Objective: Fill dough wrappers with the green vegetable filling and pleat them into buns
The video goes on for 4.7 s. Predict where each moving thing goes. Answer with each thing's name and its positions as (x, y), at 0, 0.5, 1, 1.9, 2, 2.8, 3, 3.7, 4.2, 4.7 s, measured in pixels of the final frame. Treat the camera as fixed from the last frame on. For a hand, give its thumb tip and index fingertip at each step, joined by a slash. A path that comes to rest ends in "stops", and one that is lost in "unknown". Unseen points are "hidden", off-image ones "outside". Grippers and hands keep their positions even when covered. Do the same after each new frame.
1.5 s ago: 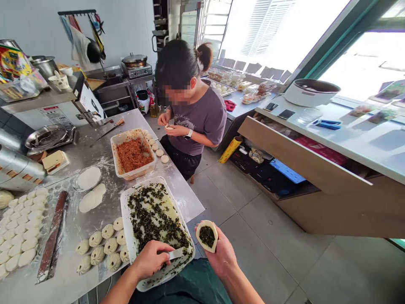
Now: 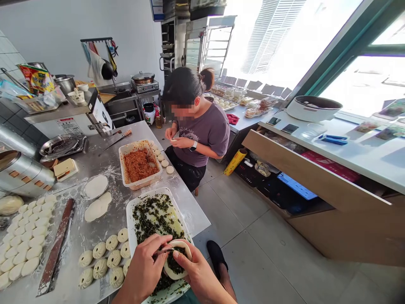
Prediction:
flat metal filling spatula: (164, 251) (175, 261) (178, 273) (177, 271) (178, 275) (176, 267) (176, 270) (179, 269) stops
left hand: (169, 247)/(175, 239) (167, 248)/(175, 242) (170, 254)/(176, 252) (168, 256)/(176, 252) (169, 257)/(176, 249) (169, 254)/(177, 243) (168, 253)/(176, 245) (170, 255)/(177, 244) (166, 252)/(174, 249) (168, 255)/(176, 243)
right hand: (175, 251)/(170, 246) (172, 253)/(171, 252) (176, 257)/(171, 259) (171, 254)/(171, 255) (173, 255)/(172, 257) (176, 252)/(170, 246) (175, 248)/(171, 249) (174, 266)/(170, 252) (176, 246)/(170, 245) (172, 250)/(171, 254)

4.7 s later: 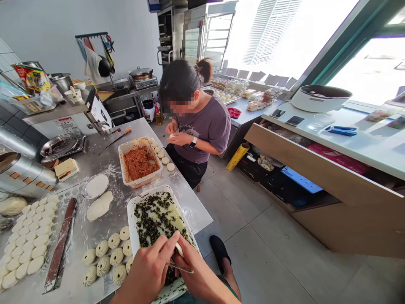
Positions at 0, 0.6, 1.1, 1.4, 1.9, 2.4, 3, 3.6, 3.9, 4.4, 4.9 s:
dough wrapper pleated into a bun: (178, 253) (176, 251) (176, 251) (177, 252) (177, 257) (177, 257) (177, 257) (176, 257) (176, 258) (174, 258) (173, 260)
flat metal filling spatula: (179, 268) (177, 265) (180, 268) (175, 265) (179, 270) (179, 272) (176, 277) (176, 284) (176, 289) (175, 292) (171, 293)
left hand: (168, 255)/(177, 242) (168, 251)/(176, 242) (169, 253)/(178, 240) (167, 250)/(175, 241) (166, 255)/(175, 249) (168, 259)/(178, 242) (163, 261)/(176, 245) (161, 261)/(175, 248) (159, 265)/(174, 252) (158, 267)/(173, 251) (158, 266)/(168, 260)
right hand: (172, 250)/(172, 254) (177, 242)/(168, 241) (171, 253)/(167, 249) (182, 228)/(172, 243) (177, 230)/(168, 243) (179, 229)/(169, 249) (178, 229)/(167, 247) (174, 228)/(165, 248) (174, 229)/(163, 249) (174, 229)/(166, 251) (169, 233)/(163, 251)

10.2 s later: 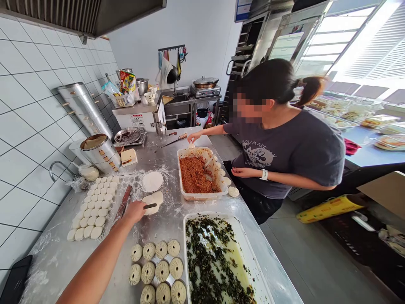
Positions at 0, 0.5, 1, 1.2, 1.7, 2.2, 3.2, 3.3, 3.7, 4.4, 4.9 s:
round dough wrapper: (152, 203) (211, 289) outside outside outside outside outside outside outside outside outside
flat metal filling spatula: (148, 206) outside outside outside outside (215, 285) hidden hidden hidden outside outside
left hand: (149, 211)/(145, 209) (196, 291)/(203, 293) outside outside outside (211, 300)/(212, 290) (205, 289)/(202, 290) outside outside outside outside

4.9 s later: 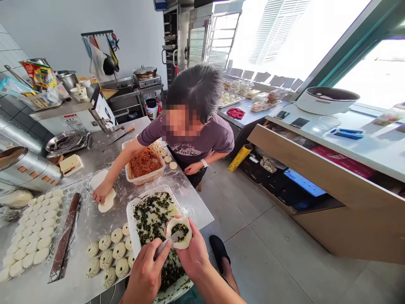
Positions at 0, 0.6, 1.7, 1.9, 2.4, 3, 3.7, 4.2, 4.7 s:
round dough wrapper: (179, 232) (186, 234) (206, 249) (205, 248) (204, 251) (197, 245) (185, 242) stops
flat metal filling spatula: (166, 244) hidden hidden (157, 282) (158, 289) (164, 261) (172, 253) (175, 245) (173, 245)
left hand: (155, 256)/(170, 240) (151, 247)/(162, 233) (154, 277)/(163, 275) (154, 273)/(164, 274) (155, 283)/(164, 283) (167, 260)/(170, 253) (158, 269)/(176, 250) (160, 262)/(174, 245) (163, 252)/(170, 245)
right hand: (187, 217)/(178, 216) (193, 218)/(185, 216) (207, 236)/(200, 234) (208, 233)/(200, 233) (207, 236)/(198, 235) (200, 230)/(194, 231) (192, 225)/(184, 226) (191, 224)/(183, 224) (190, 223)/(182, 223)

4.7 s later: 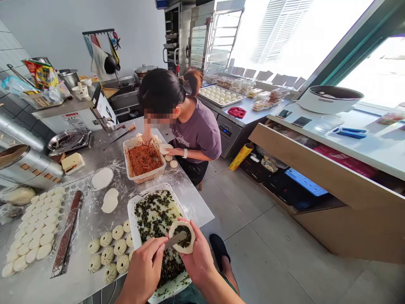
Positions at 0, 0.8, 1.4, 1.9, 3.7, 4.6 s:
round dough wrapper: (182, 236) (193, 243) (206, 252) (205, 246) (177, 241) (173, 256)
flat metal filling spatula: (173, 241) (160, 242) (164, 257) (167, 269) (149, 250) (162, 253)
left hand: (163, 248)/(170, 241) (148, 257)/(156, 243) (157, 270)/(162, 277) (162, 267)/(169, 269) (154, 244)/(157, 243) (163, 245)/(171, 235)
right hand: (189, 220)/(182, 219) (199, 223)/(188, 220) (207, 233)/(197, 236) (207, 230)/(200, 231) (185, 218)/(175, 222) (168, 249)/(164, 248)

